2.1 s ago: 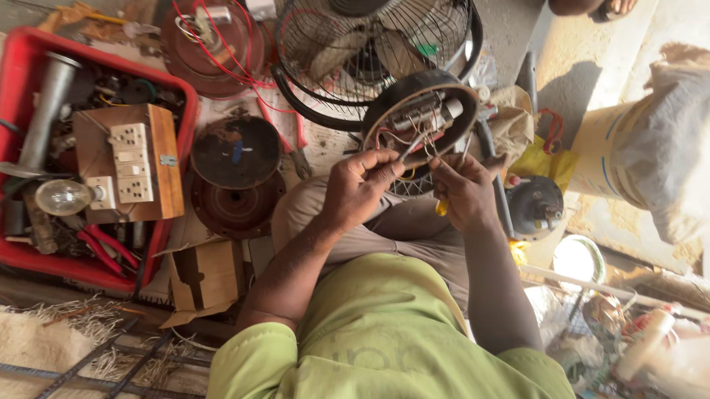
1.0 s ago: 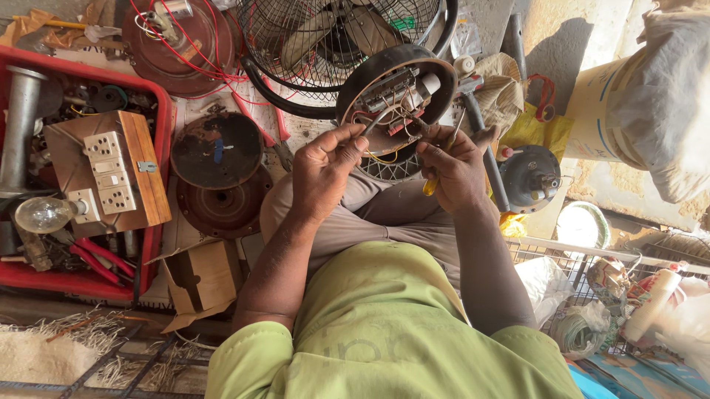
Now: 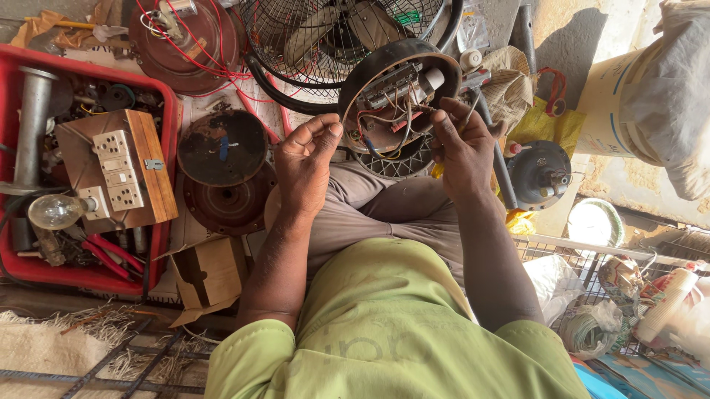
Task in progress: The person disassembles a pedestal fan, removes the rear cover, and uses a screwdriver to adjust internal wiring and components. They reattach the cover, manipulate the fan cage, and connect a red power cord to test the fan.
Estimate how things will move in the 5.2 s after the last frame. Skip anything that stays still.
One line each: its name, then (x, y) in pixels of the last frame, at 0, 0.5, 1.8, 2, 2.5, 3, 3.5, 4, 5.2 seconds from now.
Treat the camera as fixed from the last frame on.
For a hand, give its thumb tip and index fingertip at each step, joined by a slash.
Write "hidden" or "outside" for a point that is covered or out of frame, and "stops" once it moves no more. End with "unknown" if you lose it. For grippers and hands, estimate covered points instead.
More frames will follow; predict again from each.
black fan head with switch housing: (366, 53) (366, 49) (373, 49) (384, 36) (393, 21) (351, 41) (335, 51) (339, 64) (343, 45)
front wire fan grille: (342, 24) (336, 22) (326, 20) (329, 18) (337, 12) (344, 7) (323, 5) (326, 34) (338, 11)
black plastic fan pedestal column: (396, 161) (396, 161) (396, 161) (396, 161) (506, 73) outside outside outside outside
yellow-handled screwdriver: (442, 164) (441, 162) (436, 163) (434, 169) (533, 153) (543, 53) (521, 43) (419, 75) (476, 33)
left hand: (338, 129)/(337, 118) (336, 134)/(335, 123) (344, 111)/(335, 112) (348, 79)/(334, 79) (335, 28)/(324, 31) (343, 120)/(332, 124) (340, 159)/(335, 159) (339, 162)/(336, 160) (266, 92)/(255, 93)
right hand: (441, 116)/(441, 107) (437, 118)/(435, 116) (421, 153)/(422, 152) (420, 153)/(422, 152) (519, 131)/(526, 128) (565, 10)/(559, 5) (534, 3)/(531, 2) (430, 84)/(432, 77) (445, 49)/(447, 52)

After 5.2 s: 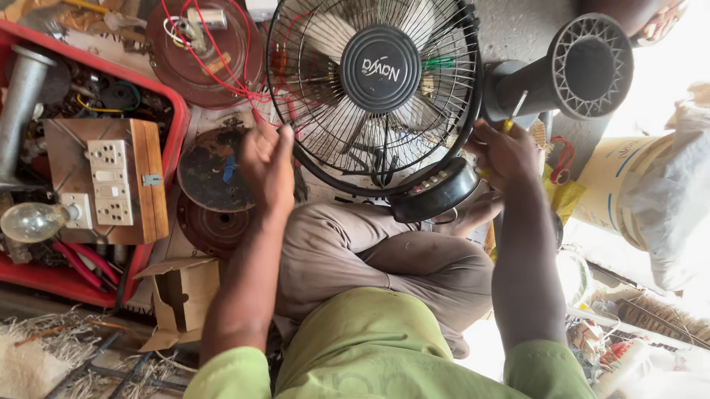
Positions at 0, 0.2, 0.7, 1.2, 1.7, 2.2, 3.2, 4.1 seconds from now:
black fan head with switch housing: (377, 105) (379, 97) (373, 91) (397, 71) (404, 115) (431, 131) (416, 121) (431, 126)
front wire fan grille: (379, 72) (383, 72) (379, 70) (436, 129) (438, 163) (475, 190) (450, 177) (466, 216)
yellow-handled screwdriver: (510, 122) (477, 139) (463, 150) (446, 159) (442, 171) (439, 182) hidden hidden
left hand: (288, 136)/(276, 134) (279, 89)/(257, 90) (276, 91)/(271, 75) (322, 158)/(280, 85) (337, 248)/(296, 179) (335, 252)/(291, 177) (304, 211)/(281, 135) (365, 211)/(321, 162)
right hand: (476, 129)/(477, 131) (475, 116)/(467, 117) (472, 116)/(465, 119) (460, 137)/(445, 124) (446, 152)/(439, 146) (478, 153)/(463, 150) (594, 91)/(558, 75) (610, 152)/(543, 130)

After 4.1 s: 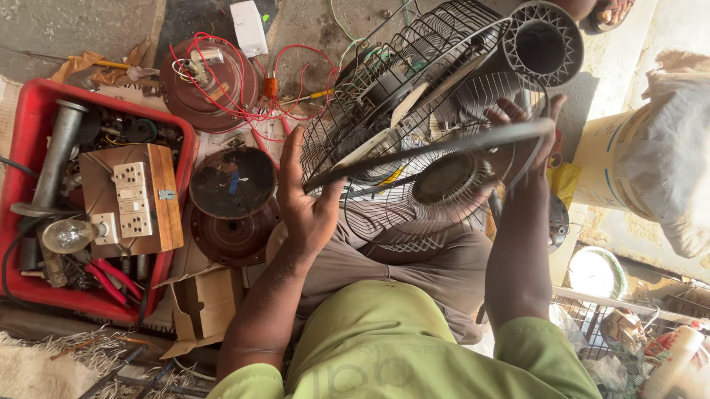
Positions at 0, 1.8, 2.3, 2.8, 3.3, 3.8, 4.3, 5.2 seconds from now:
black fan head with switch housing: (394, 100) (378, 93) (378, 93) (378, 93) (378, 93) (378, 93) (397, 100) (430, 95)
front wire fan grille: (442, 177) outside (708, 177) outside outside (709, 170) (657, 169) (657, 169)
left hand: (342, 171)/(297, 130) (357, 216)/(350, 196) (358, 209)/(353, 192) (356, 212)/(350, 195) (333, 238)/(326, 219) (313, 201)/(285, 159) (409, 117)/(391, 66) (405, 98)/(398, 64)
right hand: (566, 104)/(509, 101) outside (654, 217)/(635, 215) (709, 236)/(694, 228) outside (693, 202)/(669, 192) (409, 149)/(407, 148) (408, 134)/(397, 148)

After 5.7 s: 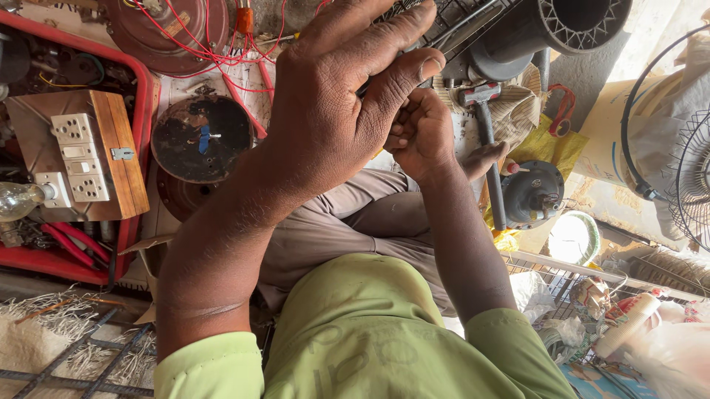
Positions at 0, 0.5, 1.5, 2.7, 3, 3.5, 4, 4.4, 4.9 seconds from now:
black fan head with switch housing: (449, 28) (454, 21) (457, 22) (456, 25) (460, 24) (459, 24) (460, 11) (459, 24) (453, 30)
right hand: (413, 89)/(397, 102) (416, 82)/(402, 99) (410, 91)/(405, 101) (403, 91)/(405, 93) (402, 89)/(408, 98) (401, 91)/(407, 97) (399, 90)/(405, 88) (400, 94)/(405, 96) (399, 94)/(405, 97)

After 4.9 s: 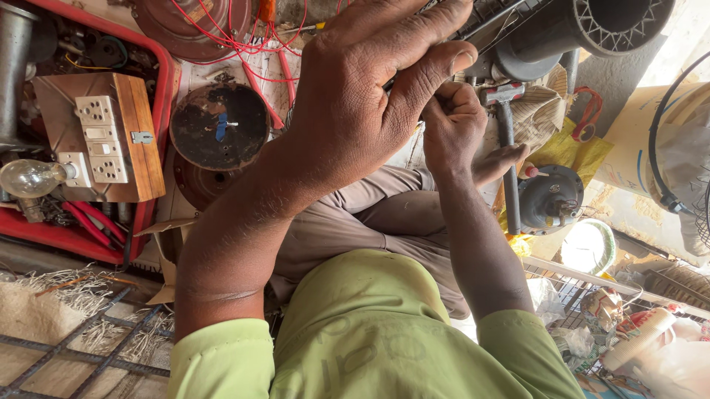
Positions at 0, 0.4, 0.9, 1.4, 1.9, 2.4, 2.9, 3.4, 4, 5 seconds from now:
black fan head with switch housing: (485, 22) (483, 26) (480, 33) (478, 36) (478, 34) (475, 35) (473, 34) (471, 31) (378, 82) outside
left hand: (463, 51)/outside (458, 48)/(466, 15) (455, 43)/(460, 19) (458, 43)/(460, 16) (458, 41)/(456, 17) (461, 40)/(459, 16) (459, 41)/(457, 16) (452, 45)/outside (326, 179)/(312, 159) (354, 40)/(337, 37)
right hand: (423, 88)/(429, 92) (428, 85)/(426, 83) (437, 77)/(419, 87) (435, 76)/(420, 88) (415, 88)/(426, 83) (415, 87)/(428, 81) (415, 87)/(427, 83) (427, 97)/(436, 86) (437, 106)/(443, 79) (430, 108)/(433, 115)

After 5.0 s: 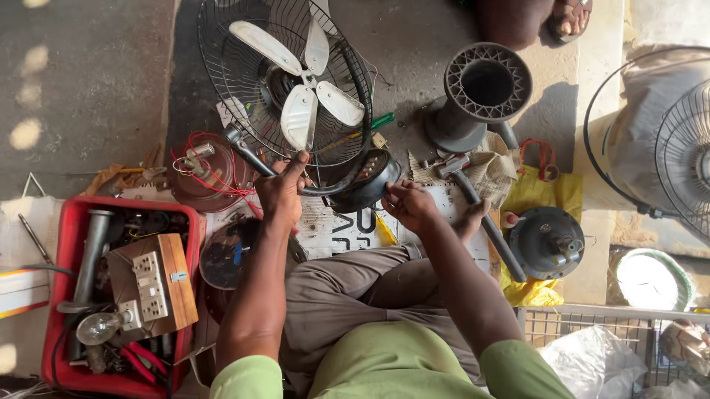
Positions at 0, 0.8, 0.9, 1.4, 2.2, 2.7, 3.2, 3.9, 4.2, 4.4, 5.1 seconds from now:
black fan head with switch housing: (305, 100) (298, 87) (292, 98) (298, 108) (302, 105) (313, 118) (318, 130) (298, 126) (294, 122) (298, 124) (306, 123)
black plastic fan pedestal column: (477, 94) (477, 94) (477, 94) (477, 94) (451, 100) (360, 199) (368, 196) stops
yellow-handled screwdriver: (384, 228) (384, 228) (384, 228) (384, 228) (384, 228) (384, 228) (402, 210) (414, 215) (441, 200) (459, 181) (449, 172)
left hand: (304, 156)/(296, 158) (281, 138)/(266, 140) (274, 147)/(262, 147) (333, 207)/(277, 174) (289, 137)/(285, 142) (311, 147)/(304, 148) (313, 164)/(297, 158) (300, 131)/(298, 138) (314, 145)/(305, 124) (329, 158)/(300, 121) (333, 157)/(306, 123)
right hand: (390, 182)/(395, 186) (366, 162)/(369, 164) (361, 160)/(364, 162) (341, 178)/(344, 184) (468, 139)/(467, 131) (391, 185)/(383, 176) (402, 223)/(412, 208) (423, 221)/(424, 215) (446, 218)/(444, 205) (450, 204)/(454, 189) (422, 168)/(427, 171)

